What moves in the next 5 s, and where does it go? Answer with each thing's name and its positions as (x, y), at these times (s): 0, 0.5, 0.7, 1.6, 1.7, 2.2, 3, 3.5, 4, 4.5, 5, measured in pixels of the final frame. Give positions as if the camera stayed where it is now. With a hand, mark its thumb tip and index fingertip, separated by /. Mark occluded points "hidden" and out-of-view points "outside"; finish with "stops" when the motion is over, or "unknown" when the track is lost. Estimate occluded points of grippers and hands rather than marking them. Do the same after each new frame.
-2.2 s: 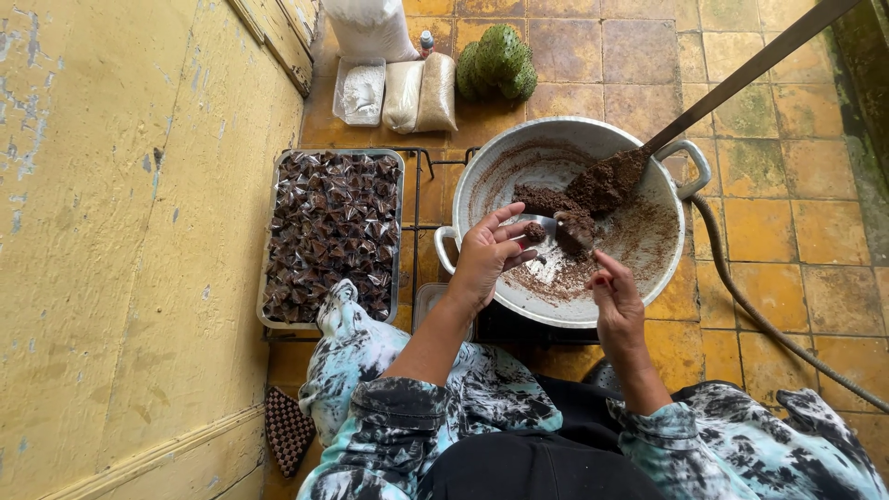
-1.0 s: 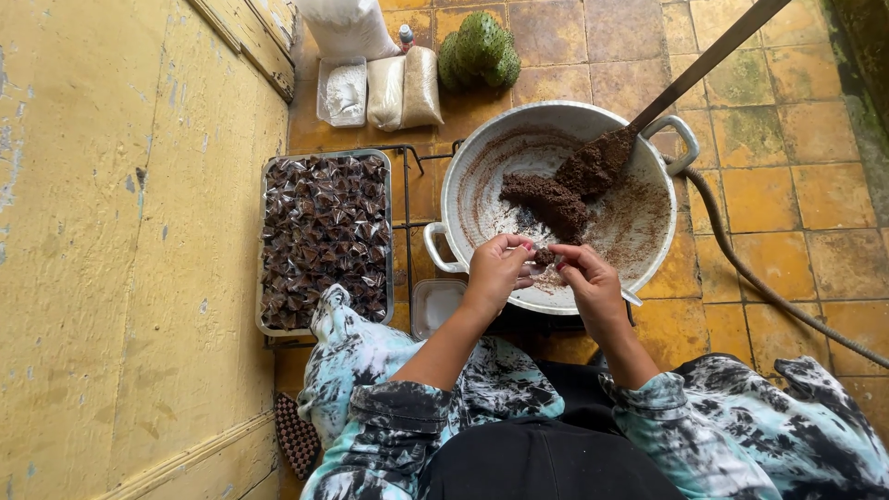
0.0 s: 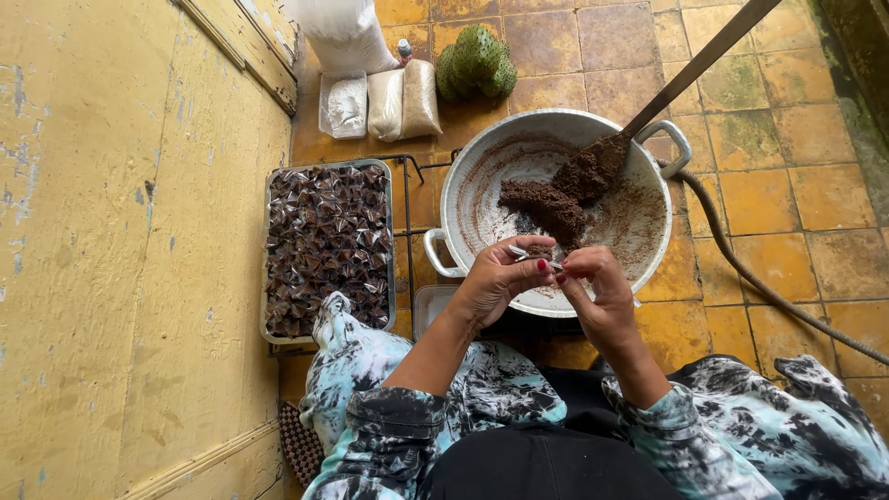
brown sweet in clear wrapper: (545, 258) (553, 273) (563, 285) (557, 280) (558, 281) (559, 280) (556, 272) (557, 281) (549, 267) (550, 266) (556, 272)
left hand: (545, 265)/(549, 244) (539, 260)/(558, 258) (550, 277)/(565, 276) (554, 285)/(562, 262) (555, 285)/(563, 263) (554, 279)/(560, 262) (550, 268)/(553, 254) (546, 272)/(555, 266) (536, 260)/(542, 253) (538, 261)/(543, 253) (548, 266)/(552, 258)
right hand: (562, 274)/(566, 264) (576, 268)/(578, 266) (582, 271)/(585, 269) (569, 278)/(560, 256) (569, 275)/(554, 251) (584, 269)/(547, 245) (565, 276)/(572, 264) (569, 272)/(566, 275) (561, 281)/(565, 256) (561, 275)/(561, 259) (569, 270)/(567, 259)

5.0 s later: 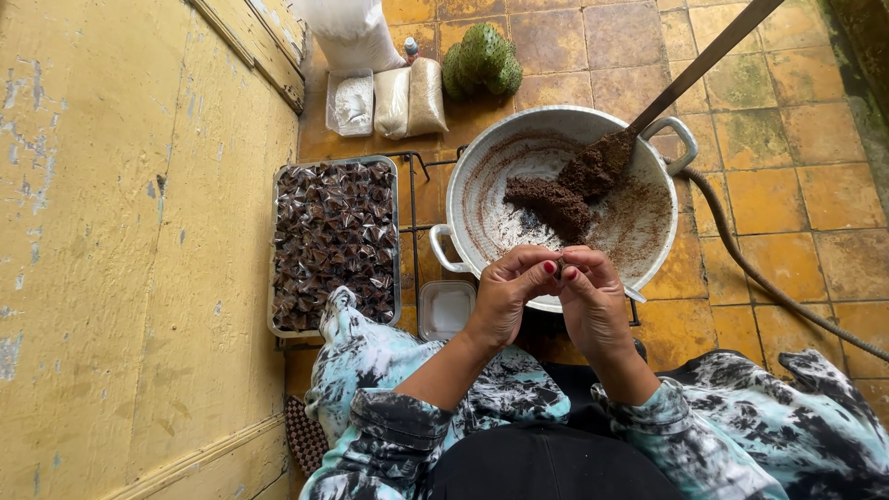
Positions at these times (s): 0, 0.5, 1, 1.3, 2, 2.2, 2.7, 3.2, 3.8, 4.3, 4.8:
brown sweet in clear wrapper: (560, 268) (565, 265) (553, 263) (564, 263) (565, 268) (568, 270) (566, 267) (564, 268) (501, 233) (215, 247) (281, 279)
left hand: (552, 261)/(555, 254) (558, 260)/(560, 252) (541, 249)/(547, 240) (555, 260)/(556, 247) (558, 264)/(559, 254) (559, 262)/(559, 248) (558, 265)/(557, 251) (556, 266)/(555, 254) (490, 234)/(496, 223) (224, 257)/(215, 242) (272, 282)/(278, 271)
right hand: (573, 266)/(570, 255) (579, 261)/(574, 256) (573, 258)/(563, 248) (580, 260)/(573, 257) (579, 266)/(575, 259) (595, 258)/(570, 243) (578, 265)/(575, 259) (574, 266)/(573, 262) (579, 264)/(573, 253) (579, 261)/(577, 251) (561, 267)/(555, 258)

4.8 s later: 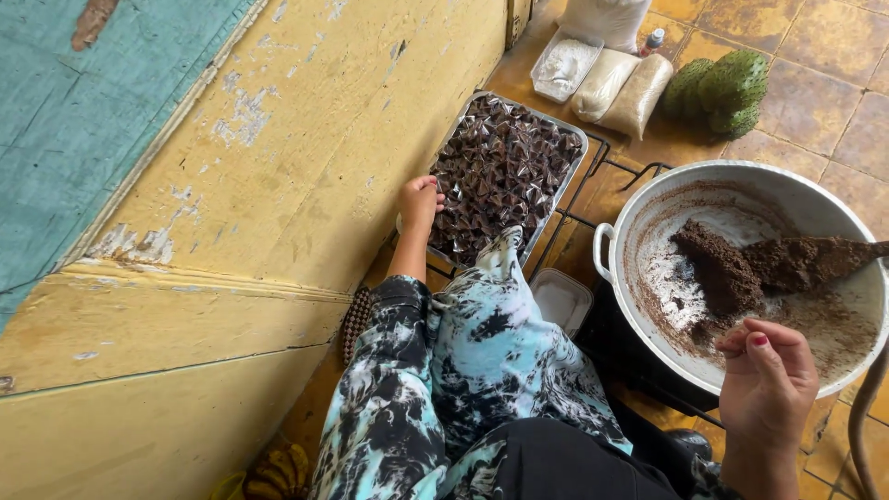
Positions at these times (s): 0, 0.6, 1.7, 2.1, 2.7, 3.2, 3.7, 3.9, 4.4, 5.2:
metal spoon: (749, 385) (749, 385) (749, 385) (749, 385) (749, 385) (724, 344) (722, 270) (716, 258) (702, 256) (696, 269)
clear wrapper with brown sweet filling: hidden hidden hidden hidden (632, 289) (666, 240) (681, 225) (679, 221) (679, 226) (672, 222)
left hand: (431, 186)/(438, 179) (543, 153)/(559, 143) (611, 180)/(621, 175) (617, 193)/(627, 188) (629, 283)/(643, 270) (659, 246)/(679, 212) (658, 230)/(675, 221) (657, 225)/(675, 217) (665, 220)/(682, 216) (653, 218)/(676, 214)
right hand: (755, 338)/(752, 325) (609, 320)/(598, 309) (552, 299)/(552, 287) (561, 300)/(552, 297) (647, 295)/(644, 288) (726, 362)/(736, 363) (727, 308)/(736, 283) (718, 298)/(726, 274) (709, 303)/(714, 272) (709, 305)/(704, 277)

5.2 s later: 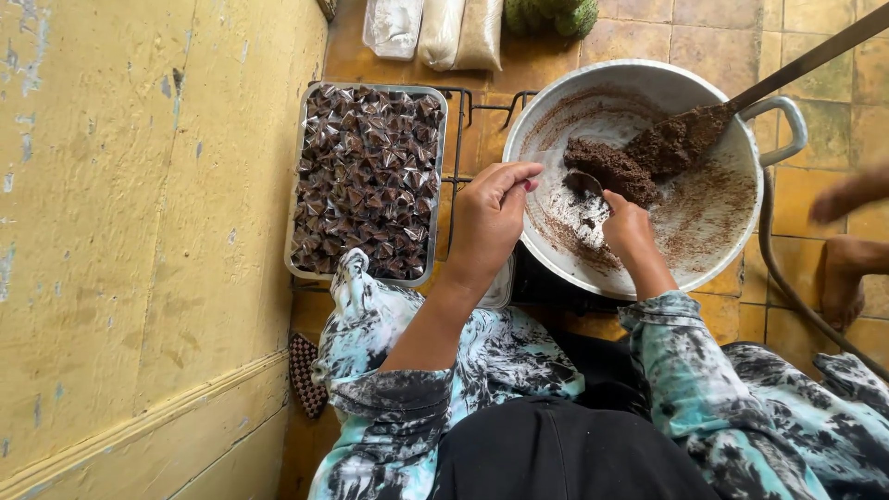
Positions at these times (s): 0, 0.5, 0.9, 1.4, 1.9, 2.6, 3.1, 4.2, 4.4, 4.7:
metal spoon: (593, 190) (621, 221) (607, 242) (656, 219) (633, 220) (665, 225) (658, 231) (808, 281) stops
clear wrapper with brown sweet filling: (542, 178) (551, 180) (548, 181) (579, 189) (577, 192) (578, 192) (584, 199) (598, 231) (605, 236) (615, 234)
left hand: (524, 180)/(542, 169) (527, 179)/(550, 172) (529, 185)/(548, 173) (562, 209)/(568, 176) (574, 211)/(570, 171) (570, 208)/(566, 165) (569, 217)/(572, 168) (585, 221)/(588, 214) (586, 225)/(586, 219) (591, 235)/(601, 214)
right hand: (616, 220)/(603, 194) (655, 245)/(636, 227) (638, 264)/(618, 246) (659, 243)/(652, 220) (624, 244)/(625, 222) (650, 241)/(654, 222) (641, 243)/(643, 224) (612, 247)/(613, 227) (620, 248)/(620, 226) (638, 245)/(629, 221)

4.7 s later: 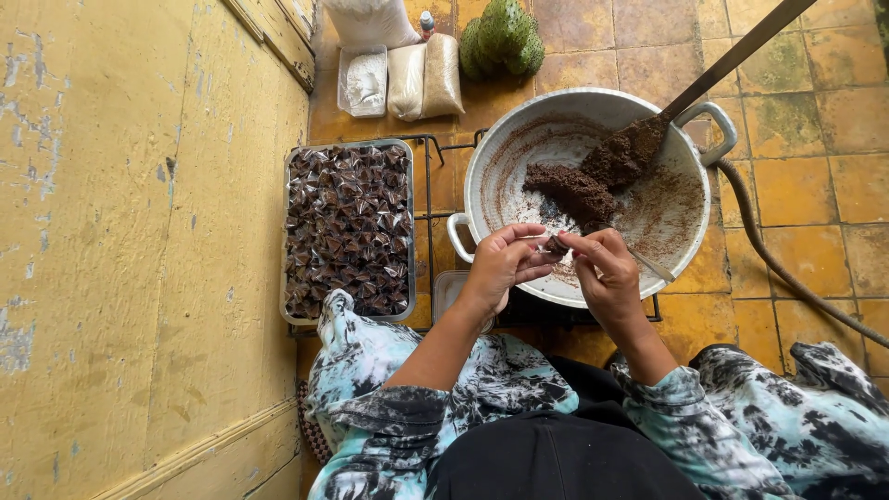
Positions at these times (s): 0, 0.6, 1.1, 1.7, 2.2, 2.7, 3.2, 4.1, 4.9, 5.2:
clear wrapper with brown sweet filling: (556, 246) (549, 245) (555, 250) (565, 263) (571, 266) (562, 259) (566, 264) (566, 253) (575, 256) (573, 262)
left hand: (535, 250)/(543, 230) (555, 256)/(560, 232) (557, 253)/(558, 232) (564, 262)/(573, 244) (574, 271)/(577, 247) (554, 245)/(566, 234) (556, 253)/(561, 248) (555, 249)/(559, 239) (567, 259)/(569, 247) (560, 254)/(566, 242)
right hand: (577, 253)/(562, 232) (569, 265)/(577, 251) (576, 258)/(578, 251) (585, 258)/(560, 222) (584, 258)/(580, 223) (575, 257)/(573, 255) (584, 251)/(580, 249) (579, 257)/(579, 241) (586, 257)/(587, 250) (604, 253)/(590, 237)

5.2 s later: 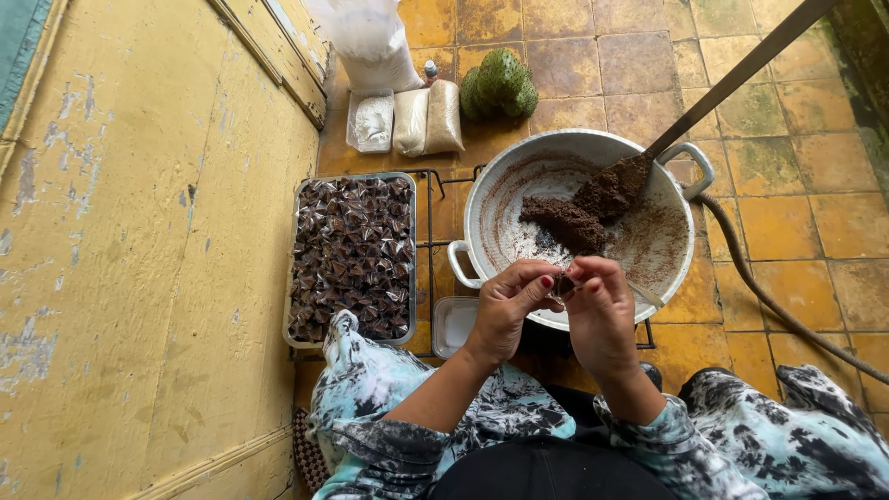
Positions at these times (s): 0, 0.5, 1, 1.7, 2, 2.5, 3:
right hand: (591, 276)/(578, 262) (575, 281)/(573, 277) (570, 279)/(567, 272) stops

